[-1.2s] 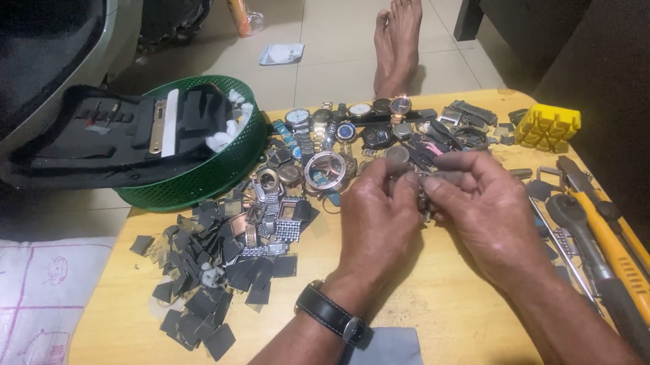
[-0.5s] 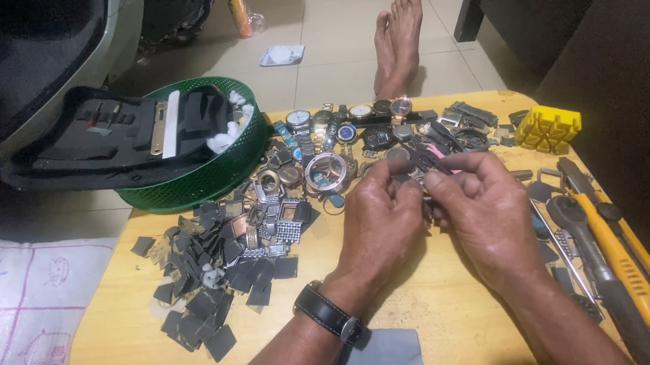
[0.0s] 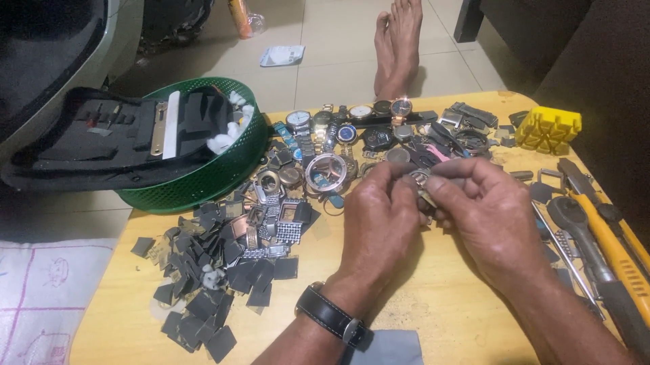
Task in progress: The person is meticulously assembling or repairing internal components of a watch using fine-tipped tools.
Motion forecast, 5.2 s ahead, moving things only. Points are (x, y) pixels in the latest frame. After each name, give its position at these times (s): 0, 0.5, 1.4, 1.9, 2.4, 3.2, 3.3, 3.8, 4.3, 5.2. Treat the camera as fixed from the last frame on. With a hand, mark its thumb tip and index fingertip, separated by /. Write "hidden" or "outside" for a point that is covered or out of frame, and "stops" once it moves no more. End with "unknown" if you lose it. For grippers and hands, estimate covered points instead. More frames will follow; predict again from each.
silver metal watch case: (421, 185) (432, 197) (429, 195) (423, 190) (417, 186) (430, 195) (433, 197) (429, 193) (419, 187) (415, 183)
left hand: (409, 185)/(418, 169) (421, 191)/(434, 186) (419, 189)/(433, 181) (412, 182)/(424, 173) (414, 180)/(409, 155) (426, 190)/(432, 187) (425, 192)/(432, 193) (421, 190)/(425, 185) (412, 183)/(414, 178) (407, 183)/(411, 155)
right hand: (437, 190)/(434, 172) (445, 176)/(448, 165) (443, 179)/(445, 173) (442, 187)/(436, 172) (434, 193)/(430, 177) (443, 184)/(443, 170) (446, 181)/(447, 166) (445, 182)/(445, 172) (437, 190)/(433, 176) (442, 192)/(436, 180)

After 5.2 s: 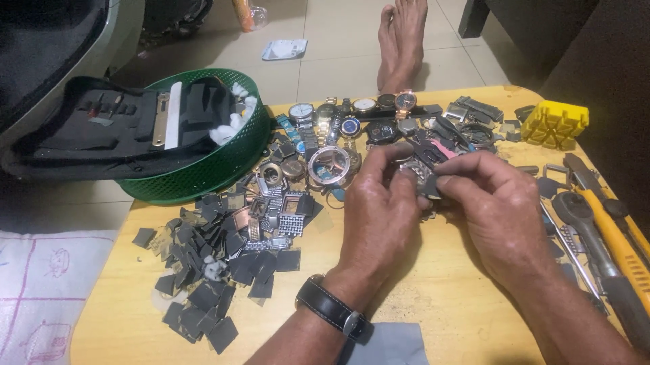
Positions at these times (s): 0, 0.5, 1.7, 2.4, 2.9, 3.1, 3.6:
silver metal watch case: (417, 176) (415, 175) (430, 185) (428, 184) (422, 178) stops
left hand: (410, 176)/(414, 148) (403, 177)/(411, 150) (421, 178)/(428, 167) (420, 179)/(427, 173) (413, 175)/(413, 162) (411, 176)/(407, 150) (411, 171)/(421, 154)
right hand: (445, 186)/(439, 174) (440, 188)/(436, 168) (449, 174)/(453, 158) (447, 177)/(448, 156) (443, 182)/(443, 166) (438, 185)/(437, 171) (439, 182)/(438, 165)

